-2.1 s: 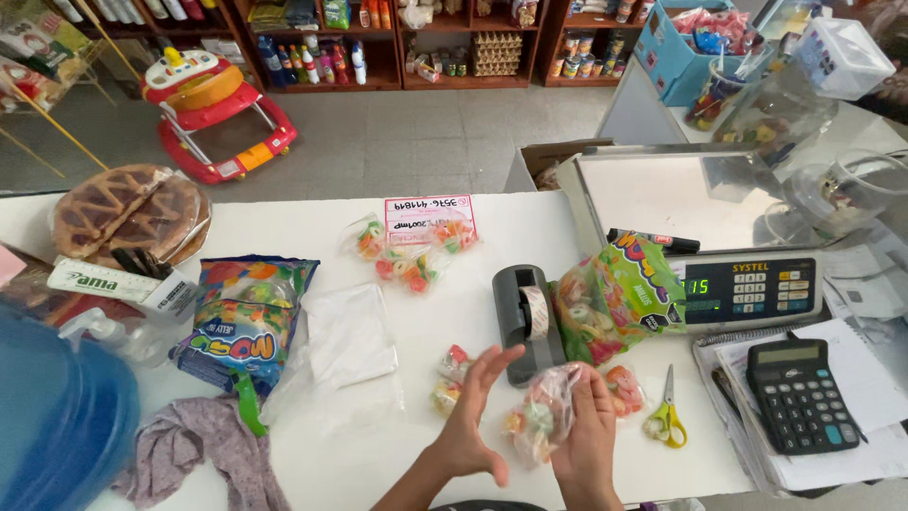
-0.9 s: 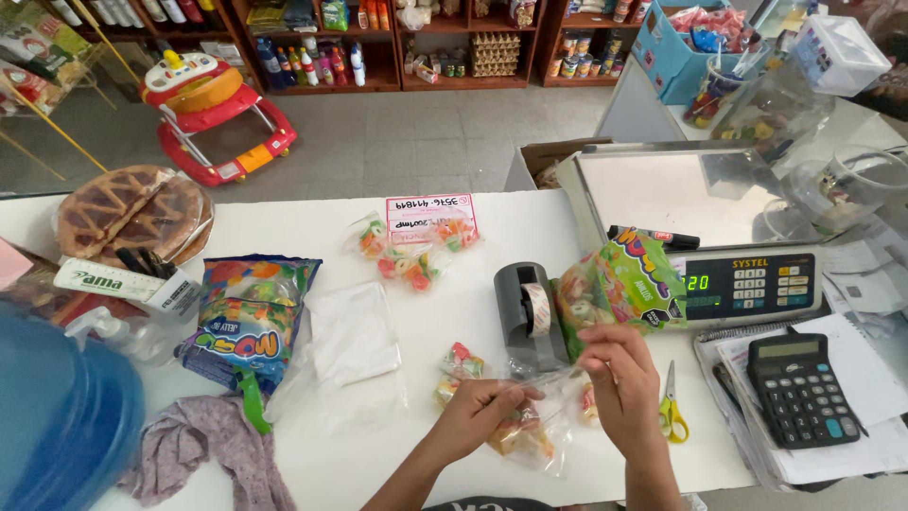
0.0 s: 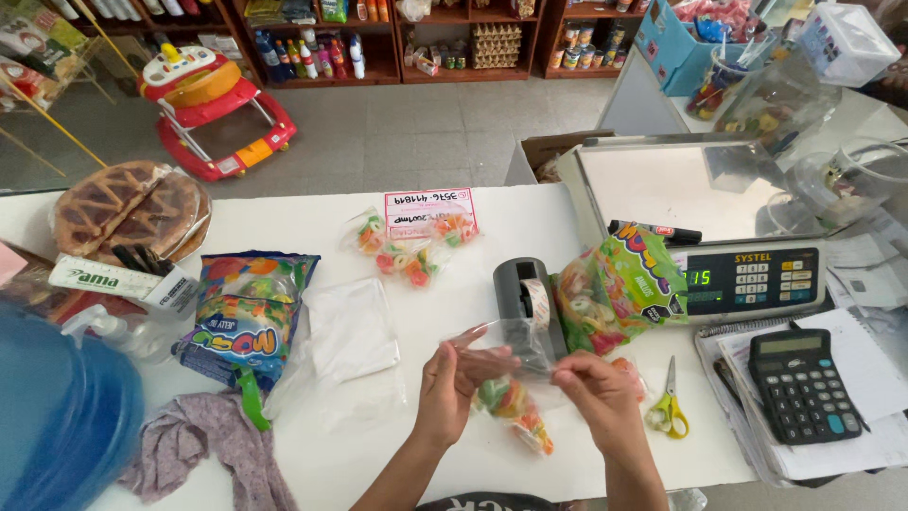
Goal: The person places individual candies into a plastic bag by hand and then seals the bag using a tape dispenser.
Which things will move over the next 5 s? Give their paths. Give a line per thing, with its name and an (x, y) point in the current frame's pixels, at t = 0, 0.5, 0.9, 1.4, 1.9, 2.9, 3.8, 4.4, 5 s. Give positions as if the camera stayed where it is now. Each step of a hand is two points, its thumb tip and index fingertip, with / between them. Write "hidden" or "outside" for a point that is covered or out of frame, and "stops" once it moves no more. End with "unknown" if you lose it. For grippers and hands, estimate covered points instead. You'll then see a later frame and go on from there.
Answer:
small clear bag of gummy candies: (504, 378) (491, 369) (504, 390) (527, 351) (519, 372) (522, 395) (517, 388) (513, 376) (517, 384)
left hand: (447, 345)/(487, 328) (435, 360)/(444, 321) (464, 373)/(479, 336) (502, 398)/(498, 361) (527, 391)/(498, 334) (530, 402)/(538, 380) (512, 389)/(522, 383) (500, 379)/(491, 381) (518, 389)/(533, 380)
right hand: (559, 374)/(554, 374) (543, 388)/(532, 379) (523, 388)/(524, 364) (557, 364)/(537, 368) (539, 378)/(540, 342) (540, 397)/(544, 375) (529, 384)/(524, 382) (517, 391)/(518, 371) (539, 391)/(536, 388)

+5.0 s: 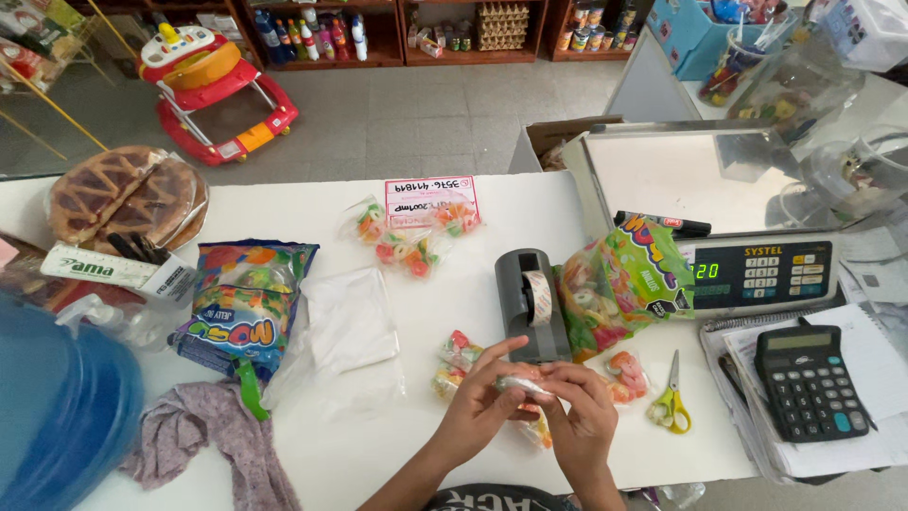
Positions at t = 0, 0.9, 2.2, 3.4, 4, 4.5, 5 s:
small clear bag of gummy candies: (519, 383) (503, 370) (518, 389) (518, 392) (514, 412) (518, 407) (488, 398)
left hand: (520, 389)/(535, 379) (504, 357)/(491, 361) (526, 386)/(555, 353) (531, 388)/(538, 356) (544, 433)/(514, 402) (527, 425)/(505, 403) (457, 314)/(428, 274)
right hand: (542, 390)/(539, 387) (570, 361)/(578, 347) (552, 365)/(549, 385) (542, 410)/(565, 346) (539, 414)/(533, 357) (557, 383)/(532, 374) (556, 412)/(549, 395)

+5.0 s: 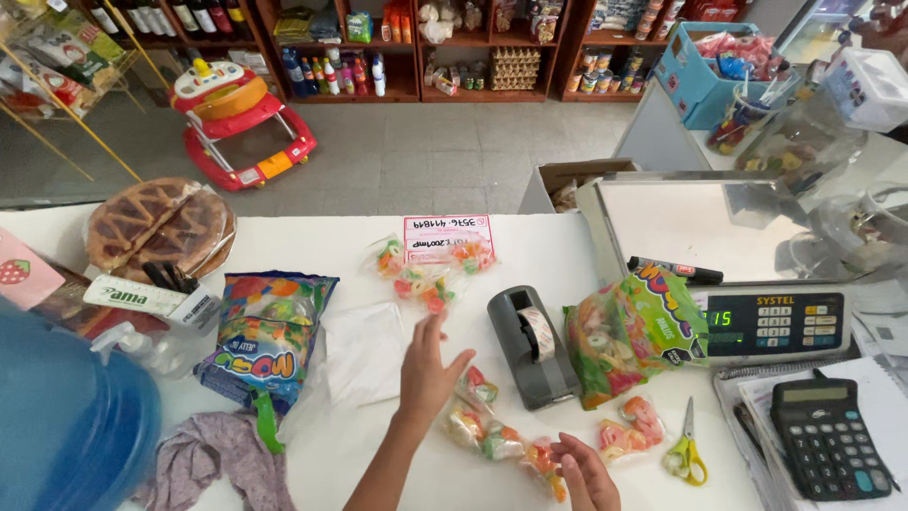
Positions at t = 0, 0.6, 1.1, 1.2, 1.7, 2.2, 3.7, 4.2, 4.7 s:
small clear bag of gummy rings: (424, 290) (489, 339) (571, 425) (588, 431) (584, 432) (591, 464) (583, 430) (594, 413) (581, 440)
left hand: (472, 352)/(445, 311) (455, 313)/(479, 303) (528, 377)/(562, 364) (536, 384)/(570, 374) (552, 390)/(595, 402) (556, 403)/(600, 425) (560, 408)/(586, 418) (576, 431)/(529, 368) (561, 404)/(530, 361)
right hand: (569, 456)/(561, 437) (546, 418)/(547, 388) (620, 446)/(615, 441) (636, 451)/(635, 446) (650, 435)/(653, 398) (638, 398)/(636, 400) (608, 432)/(611, 397) (613, 429)/(615, 402) (608, 443)/(608, 439)

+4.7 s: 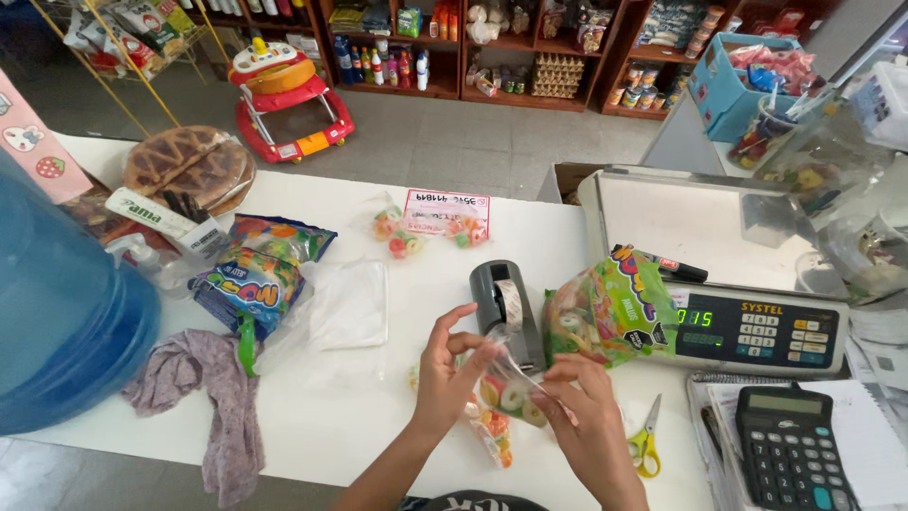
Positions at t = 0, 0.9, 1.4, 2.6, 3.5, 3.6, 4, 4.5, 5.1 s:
small clear bag of gummy rings: (512, 386) (534, 403) (510, 373) (517, 401) (517, 383) (517, 380) (511, 386) (499, 398) (505, 394)
left hand: (494, 345)/(477, 308) (533, 395)/(533, 399) (511, 377)/(522, 377) (505, 386)/(519, 405) (508, 383)/(519, 393) (508, 383)/(514, 393) (501, 381)/(476, 399) (502, 383)/(498, 347) (513, 387)/(507, 335)
right hand: (539, 395)/(541, 393) (560, 384)/(565, 360) (516, 402)/(526, 364) (527, 407)/(532, 402) (533, 401)/(534, 394) (538, 399)/(533, 394) (532, 390)/(543, 388) (542, 360)/(542, 338) (531, 361)/(534, 378)

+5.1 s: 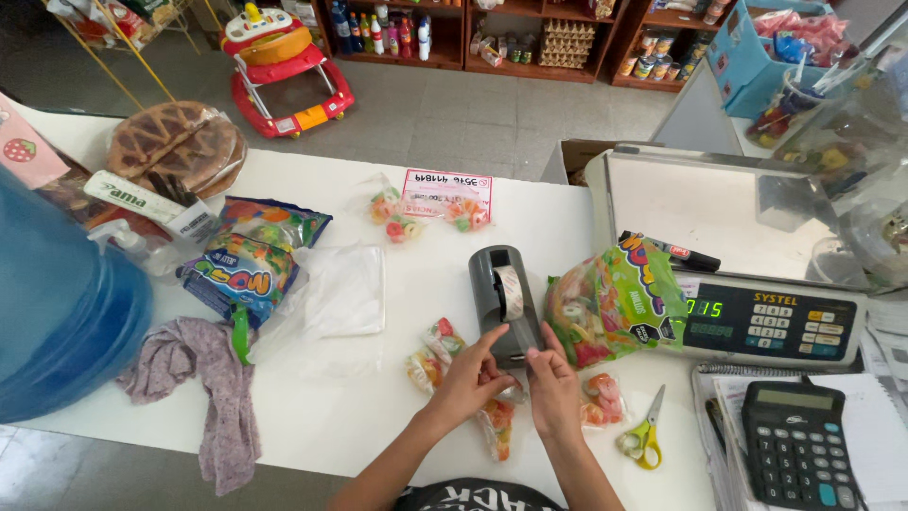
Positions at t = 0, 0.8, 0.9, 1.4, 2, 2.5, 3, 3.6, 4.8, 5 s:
small clear bag of gummy rings: (505, 387) (503, 392) (504, 394) (510, 397) (518, 412) (517, 404) (513, 404) (515, 392) (515, 415) (515, 415)
small clear bag of red and orange gummies: (468, 213) (468, 213) (468, 213) (468, 213) (468, 213) (468, 213) (468, 213) (468, 213) (562, 321) (550, 339)
left hand: (514, 380)/(508, 326) (510, 382)/(525, 349) (510, 381)/(525, 348) (512, 382)/(518, 342) (525, 397)/(522, 351) (532, 414)/(510, 357) (514, 385)/(495, 371) (464, 282)/(474, 272) (545, 313)/(564, 290) (543, 321)/(561, 297)
right hand: (533, 352)/(536, 370) (529, 362)/(526, 372) (530, 361)/(526, 373) (556, 401)/(550, 381) (540, 411)/(554, 353) (526, 414)/(533, 375) (537, 404)/(541, 377) (529, 405)/(528, 385) (580, 341)/(584, 322) (584, 350)/(581, 348)

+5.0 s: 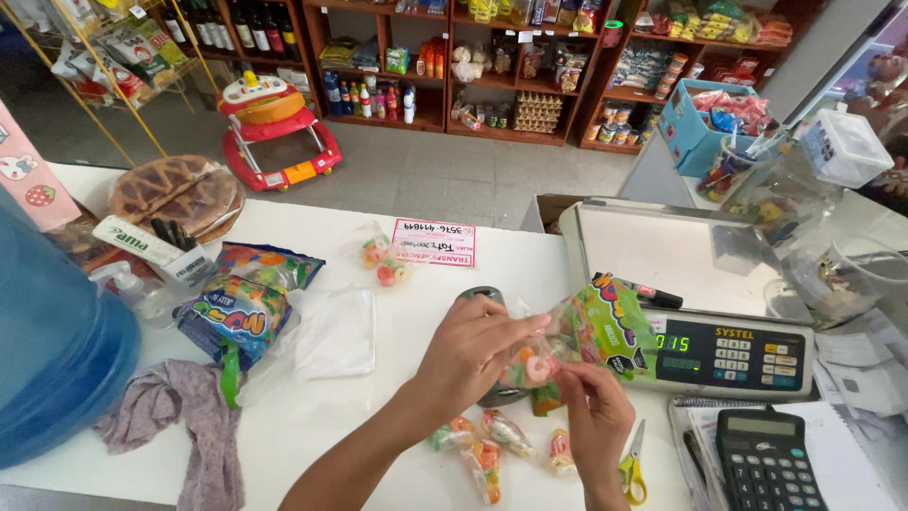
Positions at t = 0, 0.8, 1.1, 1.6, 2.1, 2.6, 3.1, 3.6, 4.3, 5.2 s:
small clear bag of red and orange gummies: (536, 361) (526, 415) (525, 417) (541, 395) (527, 376) (518, 390) (518, 409) (533, 428) (526, 427) (513, 407)
left hand: (530, 340)/(545, 314) (529, 364)/(526, 359) (553, 370)/(539, 364) (502, 409)/(522, 366) (495, 351)/(523, 355) (507, 386)/(533, 383) (440, 334)/(449, 328) (535, 441)/(536, 375) (517, 419)/(502, 363) (495, 412)/(510, 408)
right hand: (567, 373)/(564, 371) (596, 402)/(583, 370) (526, 449)/(512, 400) (553, 413)/(546, 391) (620, 393)/(619, 390) (534, 410)/(546, 377) (530, 410)/(515, 406) (537, 417)/(536, 438) (528, 435)/(531, 407) (520, 421)/(523, 385)

